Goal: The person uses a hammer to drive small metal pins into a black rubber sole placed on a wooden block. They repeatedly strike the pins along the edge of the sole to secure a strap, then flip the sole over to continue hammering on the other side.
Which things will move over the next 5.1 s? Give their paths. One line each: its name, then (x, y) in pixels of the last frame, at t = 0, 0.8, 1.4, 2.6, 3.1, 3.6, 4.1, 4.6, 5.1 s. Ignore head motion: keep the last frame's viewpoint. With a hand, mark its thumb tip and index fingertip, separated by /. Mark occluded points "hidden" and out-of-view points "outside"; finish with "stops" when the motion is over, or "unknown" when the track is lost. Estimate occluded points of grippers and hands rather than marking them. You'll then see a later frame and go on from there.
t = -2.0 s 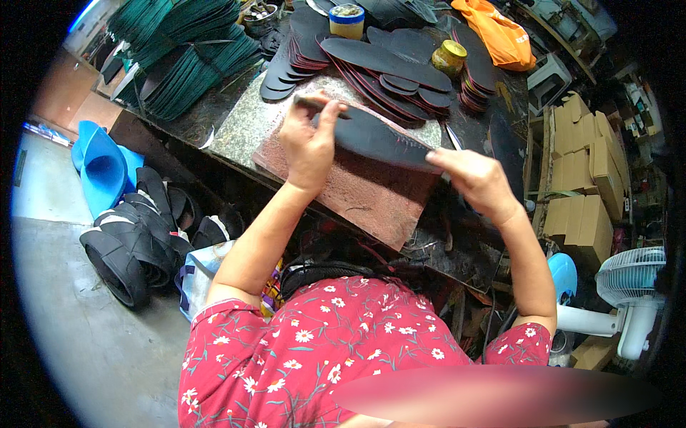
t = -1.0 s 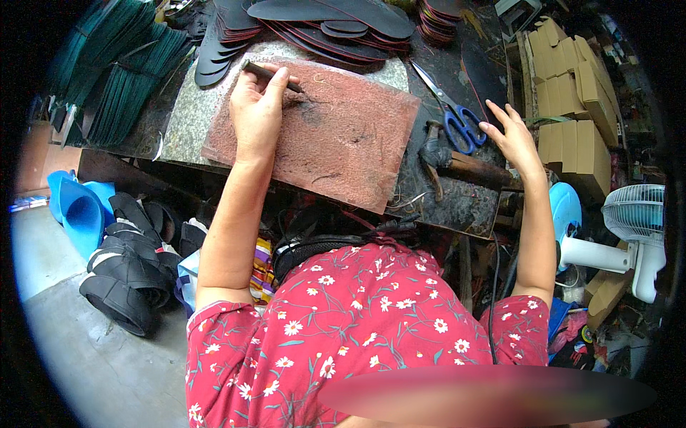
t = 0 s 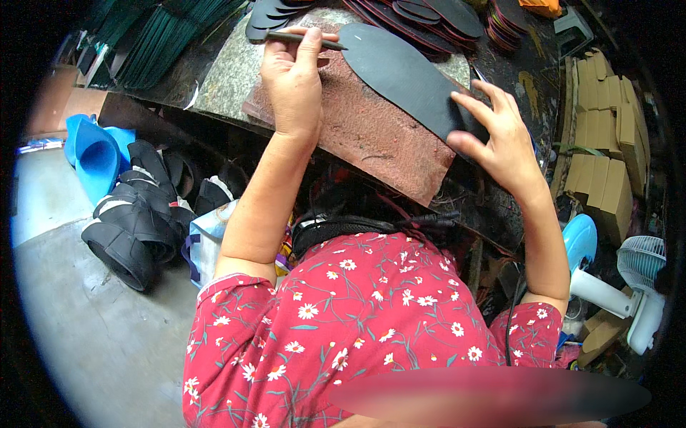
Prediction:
metal hole punch: (304, 40) (340, 40) (381, 31) (395, 30) (394, 30) (447, 56) (452, 59) (452, 54) (384, 13)
wooden-handled hammer: (498, 170) (498, 170) (515, 94) (503, 87) (523, 91) (521, 93) (556, 109) (606, 137) (502, 111)
left hand: (312, 30)/(311, 30) (366, 39)/(361, 36) (399, 39)/(391, 34) (411, 39)/(404, 38) (417, 33)/(412, 33) (443, 59)/(436, 49) (452, 67)/(447, 55) (458, 73)/(448, 59) (411, 18)/(408, 21)
right hand: (460, 134)/(461, 100) (504, 178)/(510, 148) (527, 118)/(532, 85) (514, 103)/(520, 71) (522, 108)/(531, 78) (529, 115)/(542, 82) (540, 126)/(561, 93) (572, 138)/(597, 107) (507, 128)/(513, 100)

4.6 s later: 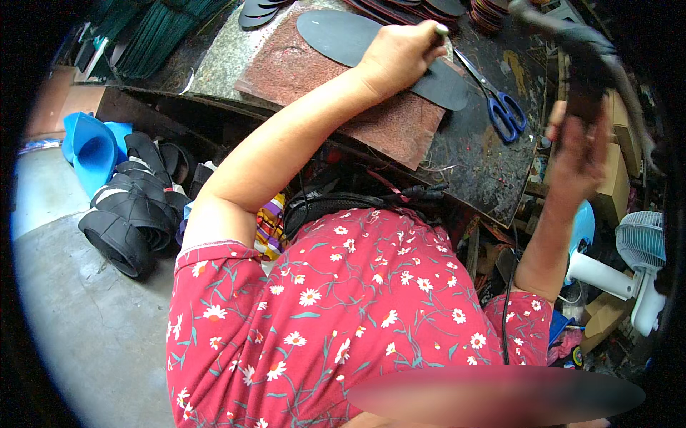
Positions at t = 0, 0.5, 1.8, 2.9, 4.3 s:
metal hole punch: (438, 33) outside (374, 10) (378, 10) (400, 17)
wooden-handled hammer: (586, 81) (489, 82) (489, 79) (512, 30) (606, 75)
left hand: (445, 51)/(435, 38) outside/(394, 3) (387, 16)/(381, 18) (395, 18)/(385, 13) (417, 29)/(409, 23)
right hand: (560, 102)/(581, 70) (496, 102)/(502, 75) (499, 99)/(502, 74) (519, 64)/(529, 32) (576, 85)/(592, 51)

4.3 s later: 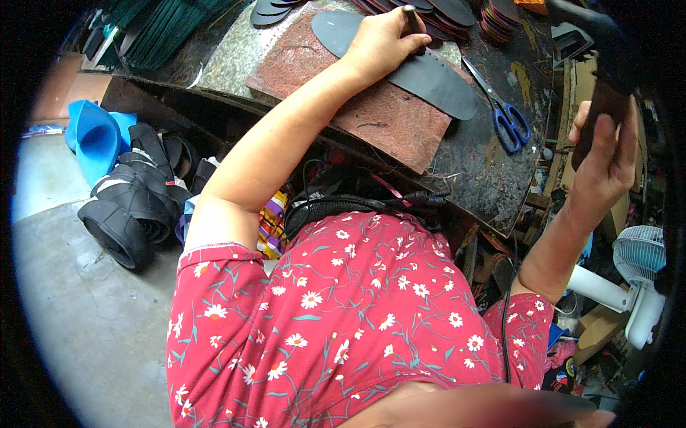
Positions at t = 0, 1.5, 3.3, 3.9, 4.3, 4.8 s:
metal hole punch: (412, 24) (452, 43) (401, 21) (449, 39) (410, 20) (420, 25)
wooden-handled hammer: (611, 91) (521, 80) (506, 75) (517, 69) (559, 71) (499, 80)
left hand: (428, 36)/(420, 31) (455, 56)/(446, 45) (425, 25)/(416, 27) (447, 47)/(439, 36) (423, 27)/(417, 29) (432, 37)/(423, 36)
right hand: (581, 99)/(599, 67) (519, 106)/(526, 82) (512, 99)/(519, 74) (521, 100)/(526, 71) (556, 101)/(561, 72) (512, 103)/(516, 77)

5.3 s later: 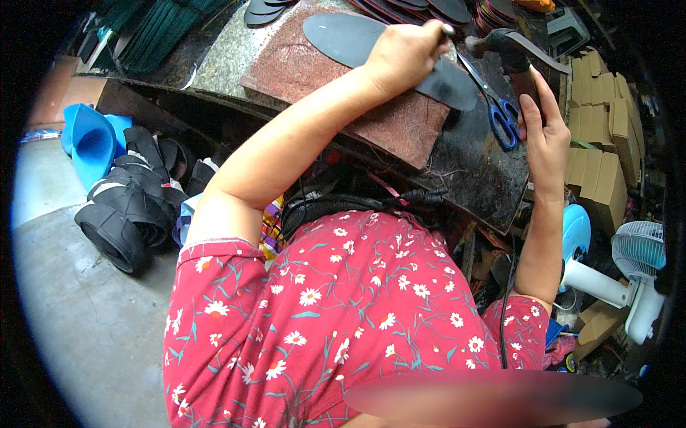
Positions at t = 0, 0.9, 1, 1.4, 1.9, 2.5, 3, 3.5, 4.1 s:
metal hole punch: (444, 33) (403, 18) (432, 27) (397, 18) (441, 35) (427, 25) (384, 1) (396, 19) (413, 21)
wooden-handled hammer: (519, 68) (595, 75) (552, 53) (488, 76) (509, 61) (607, 86) (483, 76) (494, 68) (493, 68)
left hand: (446, 48)/(437, 36) (421, 33)/(411, 22) (430, 39)/(421, 26) (408, 21)/(404, 24) (434, 43)/(428, 33) (441, 40)/(427, 28) outside/(393, 2) (418, 31)/(407, 28) (427, 34)/(413, 25)
right hand: (515, 101)/(520, 76) (567, 92)/(577, 54) (545, 85)/(553, 48) (498, 97)/(501, 74) (512, 86)/(513, 63) (588, 96)/(589, 61) (493, 96)/(496, 75) (505, 89)/(507, 66) (500, 92)/(504, 68)

